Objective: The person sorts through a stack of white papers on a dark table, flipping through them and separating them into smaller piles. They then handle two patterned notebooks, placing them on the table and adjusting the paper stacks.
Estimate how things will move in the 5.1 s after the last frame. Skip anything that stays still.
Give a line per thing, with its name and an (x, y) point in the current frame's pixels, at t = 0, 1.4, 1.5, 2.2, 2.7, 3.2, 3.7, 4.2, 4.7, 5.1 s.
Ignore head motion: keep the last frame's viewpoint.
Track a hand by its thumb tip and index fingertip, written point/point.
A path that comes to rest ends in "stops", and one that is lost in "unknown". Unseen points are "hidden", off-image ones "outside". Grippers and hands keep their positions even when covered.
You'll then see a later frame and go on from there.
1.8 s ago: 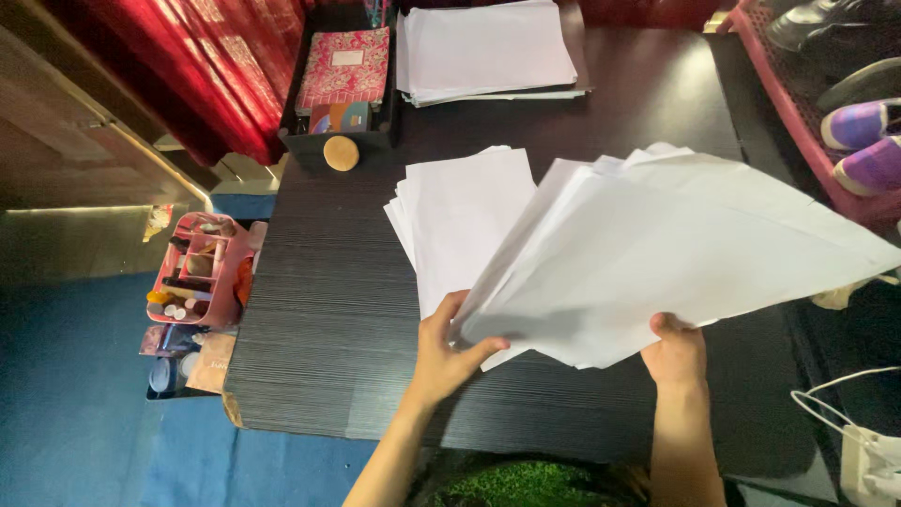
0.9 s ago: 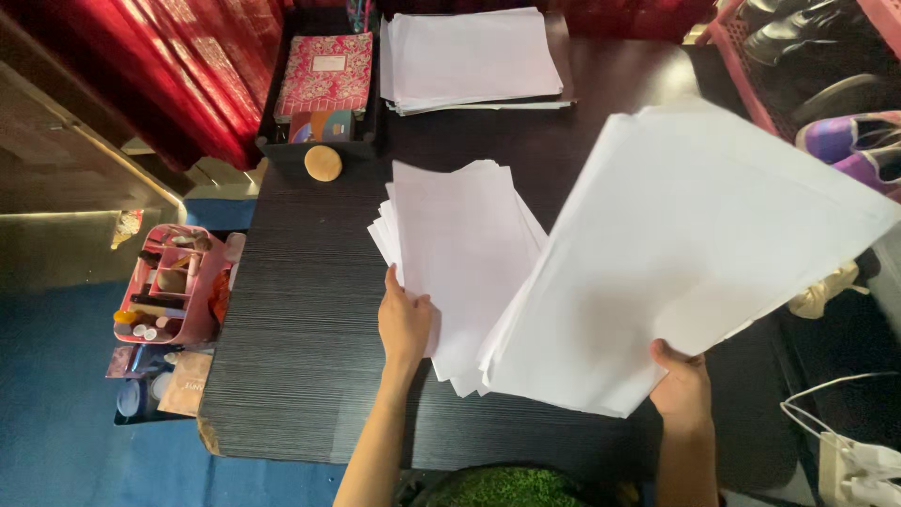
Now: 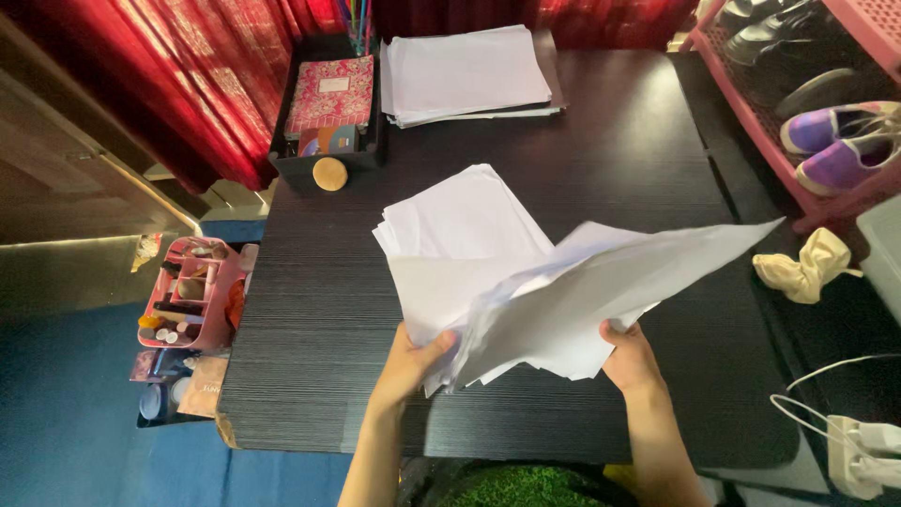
thick stack of white papers: (577, 296) (612, 307) (617, 317) (696, 313) (675, 317) (576, 316) (657, 292) (700, 303) (686, 323) (632, 319)
loose pile of white sheets: (458, 239) (470, 256) (470, 256) (483, 272) (473, 254) (473, 254) (473, 264) (474, 266) (493, 255) (474, 254)
left hand: (448, 338)/(455, 328) (517, 377)/(516, 344) (493, 369)/(509, 344) (444, 301)/(443, 299) (513, 455)/(505, 321) (458, 331)/(466, 299) (453, 299)/(434, 256) (438, 277)/(392, 257) (459, 291)/(429, 237) (518, 385)/(482, 300)
right hand: (608, 324)/(593, 301) (616, 343)/(619, 312) (617, 342)/(627, 309) (687, 343)/(670, 334) (652, 312)/(655, 303) (630, 333)/(632, 324) (688, 336)/(674, 334) (715, 346)/(693, 323) (705, 356)/(685, 322) (670, 339)/(651, 318)

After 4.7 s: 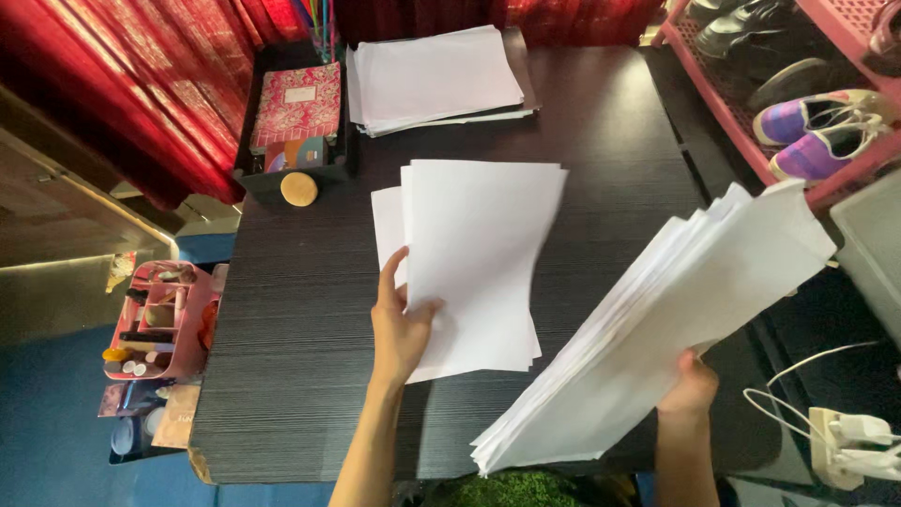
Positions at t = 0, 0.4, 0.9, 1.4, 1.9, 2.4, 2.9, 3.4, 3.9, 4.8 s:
thick stack of white papers: (669, 324) (614, 325) (605, 299) (649, 293) (623, 283) (649, 265) (657, 308) (558, 291) (562, 269) (498, 259)
loose pile of white sheets: (467, 268) (446, 270) (437, 266) (456, 286) (433, 271) (438, 279) (473, 290) (461, 287) hidden hidden
left hand: (435, 305)/(402, 251) (497, 403)/(456, 317) (436, 296)/(373, 279) (415, 301)/(416, 296) (477, 354)/(474, 335) (425, 309)/(367, 288) (412, 294)/(392, 265) (456, 363)/(421, 287) (465, 349)/(452, 322) (454, 344)/(455, 342)
right hand: (688, 357)/(667, 323) (652, 343)/(632, 321) (638, 340)/(654, 313) (662, 351)/(642, 312) (626, 326)/(635, 283) (644, 333)/(659, 303) (668, 354)/(656, 329) (618, 327)/(587, 314) (601, 303)/(614, 271) (548, 329)/(549, 320)

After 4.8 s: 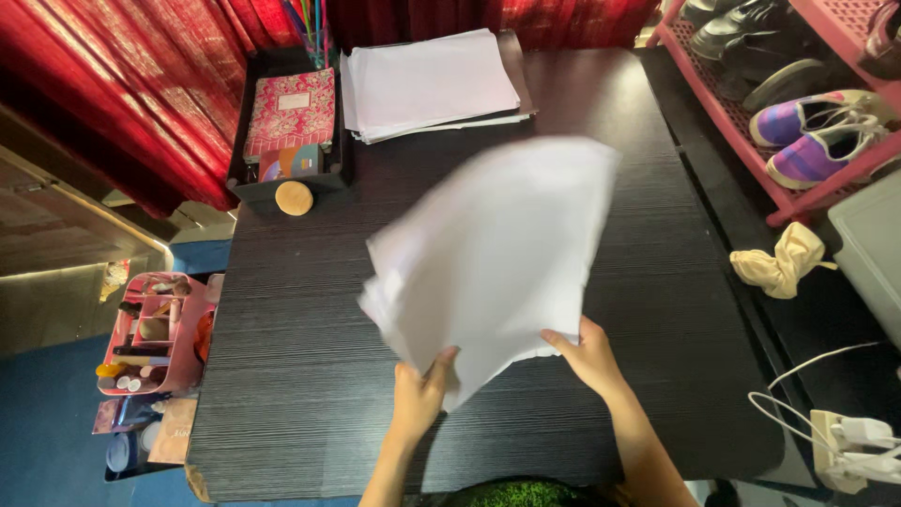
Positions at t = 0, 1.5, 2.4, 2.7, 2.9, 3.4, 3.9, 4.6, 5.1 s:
thick stack of white papers: (493, 261) (426, 93) (426, 93) (426, 93) (424, 85) (444, 112) (482, 291) (491, 337) (486, 334)
thin bunch of white sheets: hidden hidden hidden hidden hidden hidden hidden (628, 248) (669, 161)
left hand: (451, 349)/(452, 346) (458, 164)/(462, 167) (304, 146)/(259, 156) (348, 97)/(311, 82) (379, 93)/(335, 101) (410, 139)/(373, 131) (405, 280)/(374, 278) (394, 343)/(364, 375) (428, 246)/(406, 222)
right hand: (545, 331)/(546, 321) (560, 325)/(553, 324) (549, 291)/(545, 287) (527, 135)/(528, 126) (486, 83)/(523, 61) (508, 126)/(519, 113) (589, 290)/(587, 268) (688, 308)/(689, 304) (538, 337)/(545, 301)

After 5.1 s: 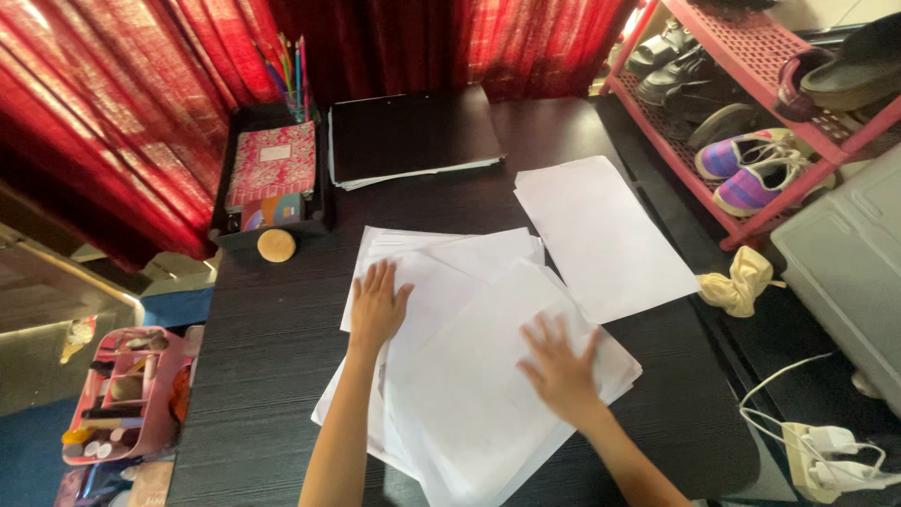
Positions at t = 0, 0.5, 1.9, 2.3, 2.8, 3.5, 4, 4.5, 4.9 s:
thick stack of white papers: (472, 363) (485, 354) (445, 360) (453, 350) (456, 356) (456, 378) (413, 361) (417, 357) (433, 335)
left hand: (412, 281)/(390, 259) (365, 347)/(333, 335) (402, 263)/(395, 243) (448, 247)/(424, 220) (416, 226)/(409, 222) (245, 238)/(241, 235) (315, 398)/(318, 404) (317, 377)/(273, 354) (419, 297)/(402, 289)
right hand: (522, 364)/(526, 328) (537, 312)/(548, 287) (500, 306)/(496, 271) (475, 334)/(477, 285) (531, 274)/(544, 241) (554, 278)/(561, 252) (423, 402)/(412, 353) (500, 280)/(507, 250) (536, 291)/(545, 290)

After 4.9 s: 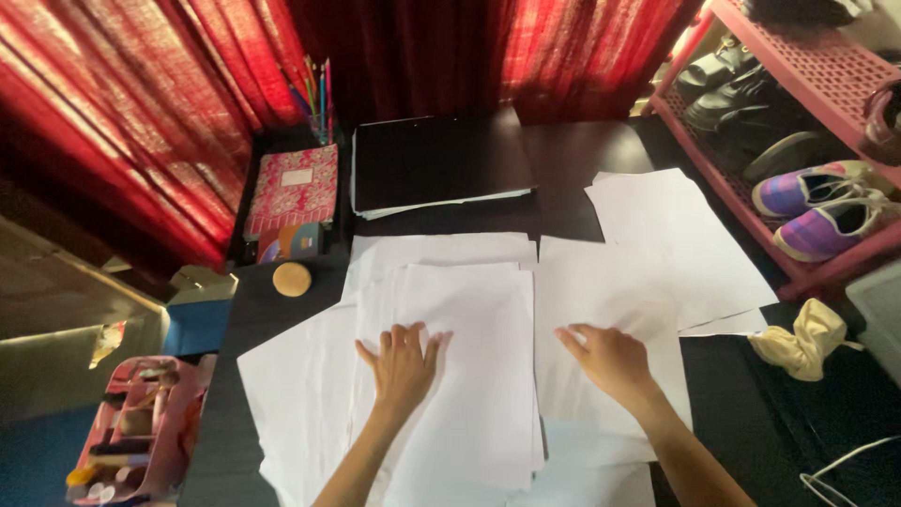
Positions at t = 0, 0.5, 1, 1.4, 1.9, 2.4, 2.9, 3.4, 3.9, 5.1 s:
pink patterned notebook: (294, 189) (294, 189) (304, 185) (303, 191) (293, 161) (423, 296) (595, 437) (639, 428) (648, 406) (648, 406)
brown patterned notebook: hidden hidden hidden hidden (262, 140) (347, 176) (421, 435) (414, 443) (448, 437) (448, 437)
dark green floral notebook: hidden hidden hidden hidden hidden (372, 230) (533, 370) (551, 411) stops
dark folder with papers: (441, 162) (441, 162) (441, 162) (441, 162) (441, 162) (441, 162) (441, 162) (441, 162) (441, 162) (550, 155)
left hand: (436, 344)/(419, 332) (411, 202)/(366, 190) (299, 210)/(283, 217) (261, 213)/(257, 225) (258, 163)/(256, 168) (304, 300)/(288, 267) (342, 492)/(308, 466) (432, 476)/(413, 434) (439, 337)/(426, 307) (486, 192)/(485, 197)
right hand: (564, 341)/(574, 337) (585, 330)/(595, 319) (609, 299)/(622, 277) (610, 299)/(623, 279) (608, 297)/(619, 278) (576, 352)/(564, 325) (651, 397)/(651, 360) (707, 401)/(734, 355) (563, 268)/(572, 242) (640, 156)/(651, 157)

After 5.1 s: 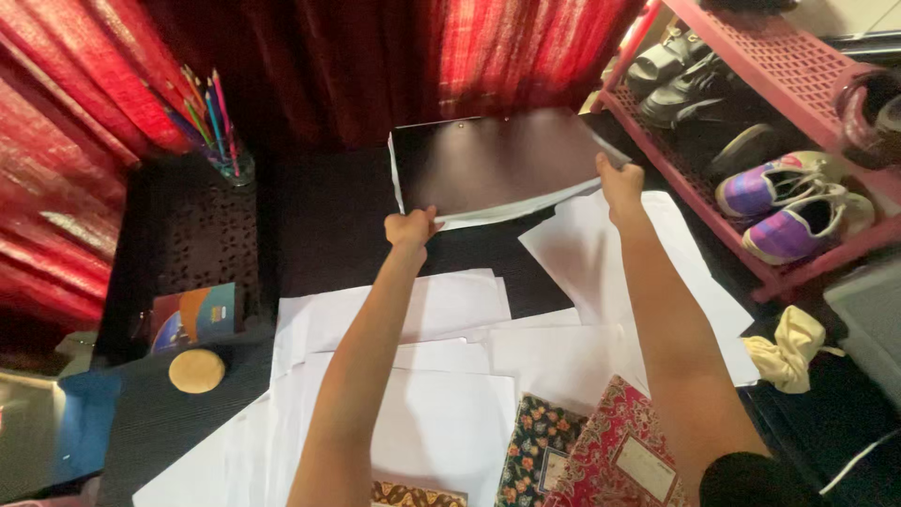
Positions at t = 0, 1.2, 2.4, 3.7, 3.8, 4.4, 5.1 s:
thin bunch of white sheets: (655, 289) (721, 296) (548, 437) (521, 399) stops
brown patterned notebook: (418, 497) (373, 497) (377, 488) stops
black plastic tray: (194, 256) (194, 256) (194, 256) (264, 230) (279, 223) (282, 186) (287, 185)
left hand: (428, 212)/(428, 218) outside (268, 406)/(249, 383) (241, 320)/(240, 299) (238, 301)/(232, 279) (254, 230)/(243, 224) (267, 232)/(252, 221)
right hand: (600, 163)/(611, 162) (764, 274)/(790, 277) (589, 409)/(597, 377) (584, 408)/(591, 376) (584, 409)/(592, 378) (587, 411)/(593, 382) (582, 415)/(588, 386)

